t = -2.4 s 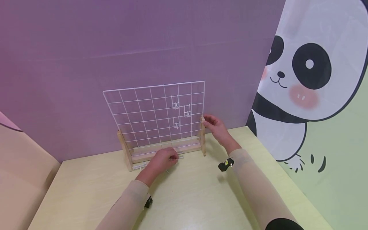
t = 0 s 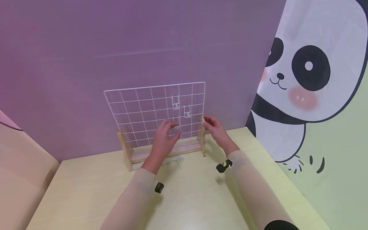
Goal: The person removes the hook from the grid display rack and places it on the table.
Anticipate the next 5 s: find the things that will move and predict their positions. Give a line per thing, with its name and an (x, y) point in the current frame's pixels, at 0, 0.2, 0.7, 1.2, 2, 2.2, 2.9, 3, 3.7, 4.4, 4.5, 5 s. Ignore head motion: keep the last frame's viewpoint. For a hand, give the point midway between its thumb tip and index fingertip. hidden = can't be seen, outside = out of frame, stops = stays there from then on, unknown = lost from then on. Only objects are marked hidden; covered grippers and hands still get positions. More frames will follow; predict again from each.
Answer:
white metal hook: (177, 125) (177, 125) (177, 125) (175, 122) (176, 124) (179, 127) (184, 136) (185, 138) (188, 146) (190, 151) (190, 151) (191, 154)
left hand: (175, 128) (175, 129) (175, 129) (173, 124) (174, 126) (175, 129) (180, 138) (181, 140) (184, 146) (185, 151) stops

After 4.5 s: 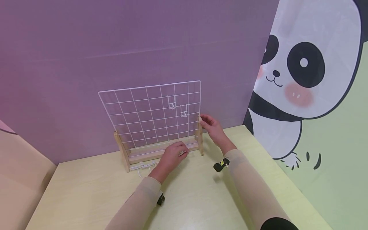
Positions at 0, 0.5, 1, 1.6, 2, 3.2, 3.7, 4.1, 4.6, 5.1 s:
left hand: (183, 151) (184, 153) (184, 154) (185, 157) (185, 157) (172, 118) (173, 107) (171, 108) (171, 105) (167, 106)

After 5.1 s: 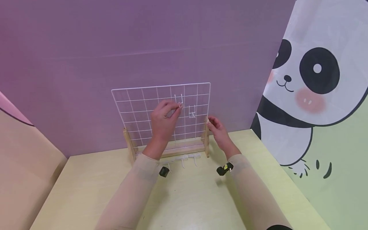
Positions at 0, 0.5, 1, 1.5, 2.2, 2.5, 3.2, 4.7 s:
white metal hook: (179, 103) (173, 113) (169, 123) (163, 133) (154, 146) (152, 151) (150, 165) (150, 171)
left hand: (176, 106) (170, 115) (164, 125) (158, 135) (149, 148) (146, 155) (145, 166) (145, 175)

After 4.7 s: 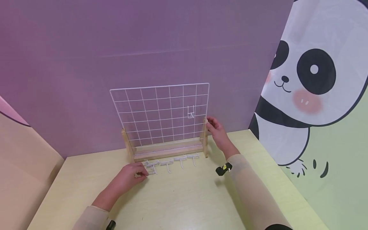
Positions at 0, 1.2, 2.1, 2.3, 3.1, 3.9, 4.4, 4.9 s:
white metal hook: (191, 113) (191, 113) (191, 113) (191, 113) (191, 113) (192, 109) (188, 114) (182, 121)
left hand: (144, 175) (146, 172) (173, 132) (181, 123) (190, 118) (189, 111) (184, 115) (177, 124)

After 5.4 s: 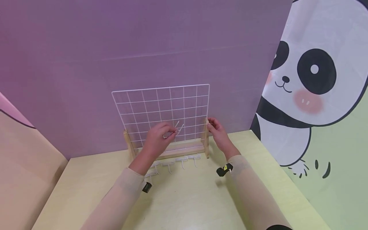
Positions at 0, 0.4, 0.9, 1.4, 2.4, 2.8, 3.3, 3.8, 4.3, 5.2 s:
white metal hook: (177, 130) (174, 136) (170, 143) (167, 151) (165, 165) (164, 168) (164, 169) (164, 170) (165, 170) (165, 174)
left hand: (172, 132) (169, 138) (164, 145) (161, 153) (159, 165) (159, 168) (158, 169) (158, 170) (159, 172) (159, 173)

